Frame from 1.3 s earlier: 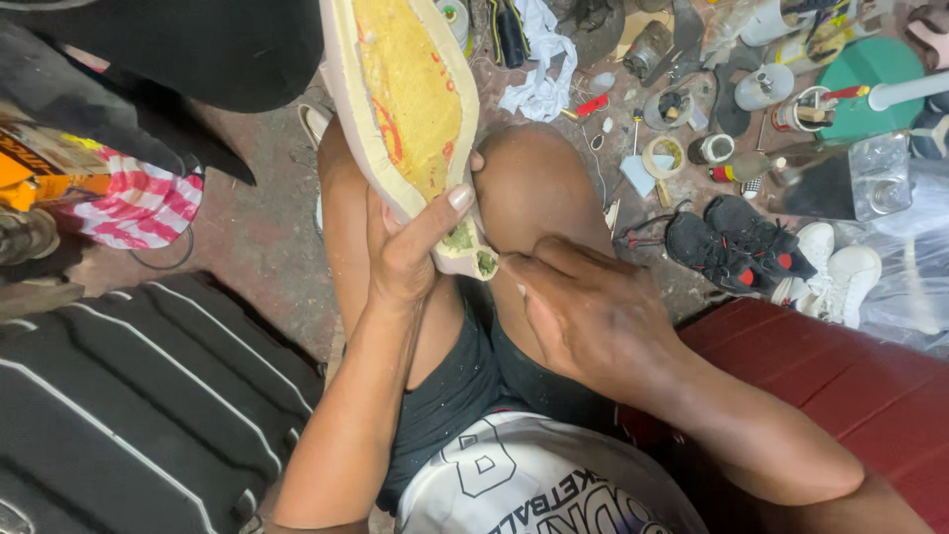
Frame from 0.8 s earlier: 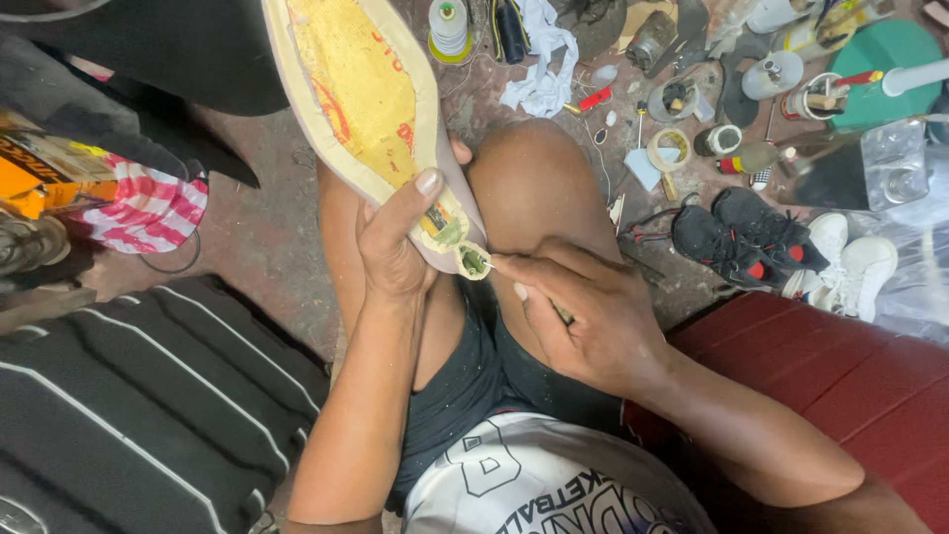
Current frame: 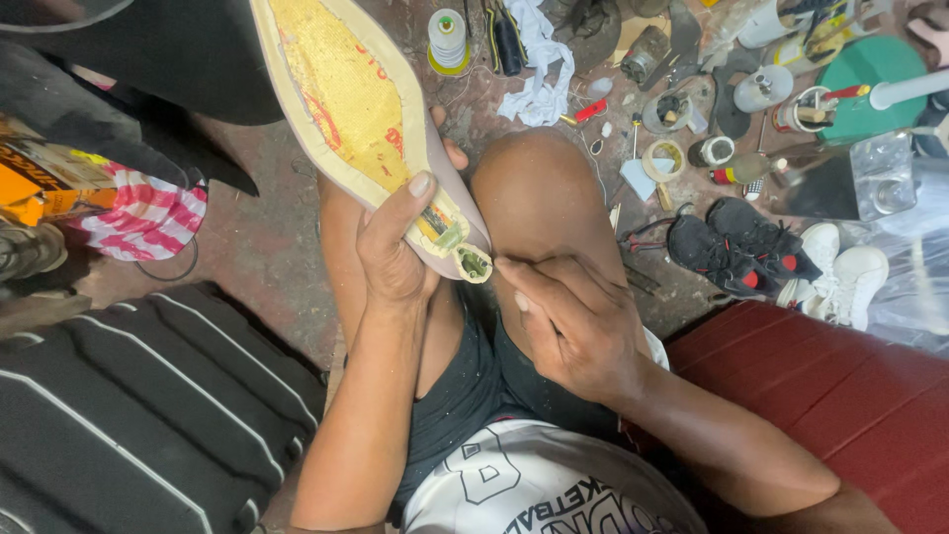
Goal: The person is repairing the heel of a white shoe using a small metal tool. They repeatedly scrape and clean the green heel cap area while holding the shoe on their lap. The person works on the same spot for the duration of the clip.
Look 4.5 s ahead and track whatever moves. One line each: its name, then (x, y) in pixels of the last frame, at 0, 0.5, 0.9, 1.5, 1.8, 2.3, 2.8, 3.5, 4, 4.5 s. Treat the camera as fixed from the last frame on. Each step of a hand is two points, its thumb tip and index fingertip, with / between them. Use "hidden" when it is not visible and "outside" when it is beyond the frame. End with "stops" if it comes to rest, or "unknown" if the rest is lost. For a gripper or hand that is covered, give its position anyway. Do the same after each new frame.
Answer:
white high-heeled shoe with yellow underside: (371, 126) (371, 128) (372, 127) (398, 126) (379, 126) (365, 123) (362, 123) (385, 128) (375, 124) (369, 132)
small metal awl with rounded handle: (551, 309) (556, 311) (538, 287) (507, 247) (517, 260) (534, 282) (552, 305) (501, 245) (527, 273) (553, 302)
left hand: (424, 184)/(413, 108) (430, 188)/(406, 102) (432, 190)/(408, 106) (441, 180)/(448, 136) (422, 174)/(419, 110) (416, 177)/(404, 103) (414, 176)/(406, 100) (433, 174)/(450, 141) (425, 176)/(432, 129) (418, 182)/(404, 101)
right hand: (524, 294)/(505, 259) (530, 294)/(509, 262) (542, 302)/(514, 262) (535, 302)/(517, 277) (530, 301)/(503, 251) (522, 293)/(501, 255) (531, 290)/(506, 259) (532, 299)/(521, 287) (533, 294)/(505, 253) (531, 289)/(506, 253)

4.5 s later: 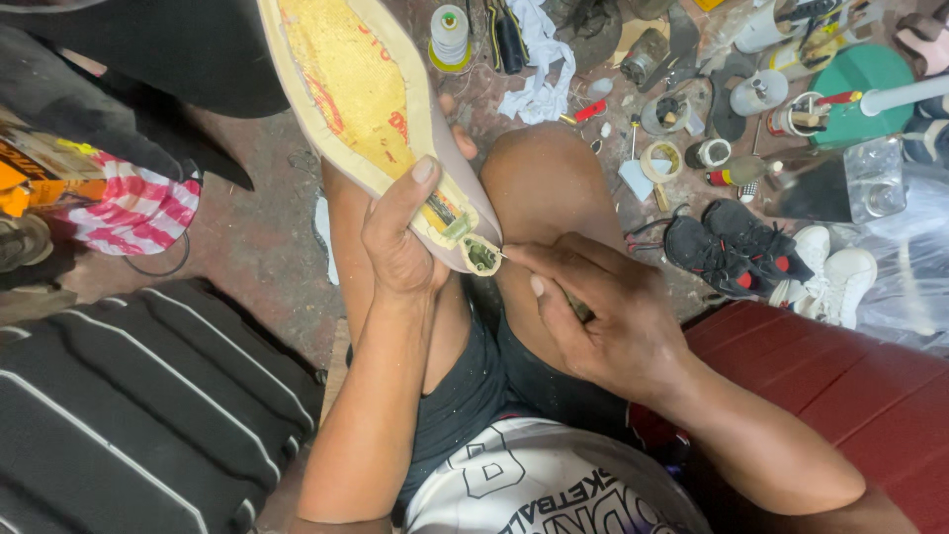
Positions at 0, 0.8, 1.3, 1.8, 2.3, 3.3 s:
white high-heeled shoe with yellow underside: (377, 116) (770, 196) (511, 134) (240, 199) (259, 193) (308, 184)
small metal awl with rounded handle: (560, 291) hidden hidden (481, 303) (408, 304) hidden
left hand: (426, 168)/(411, 86) (786, 261)/(796, 245) (532, 214)/(512, 156) (292, 241)/(297, 172) (318, 238)/(301, 196) (357, 235)/(314, 191)
right hand: (538, 279)/(514, 242) (857, 354)/(848, 328) (578, 300)/(558, 276) (480, 327)/(448, 292) (444, 324)/(417, 296) (444, 328)/(411, 301)

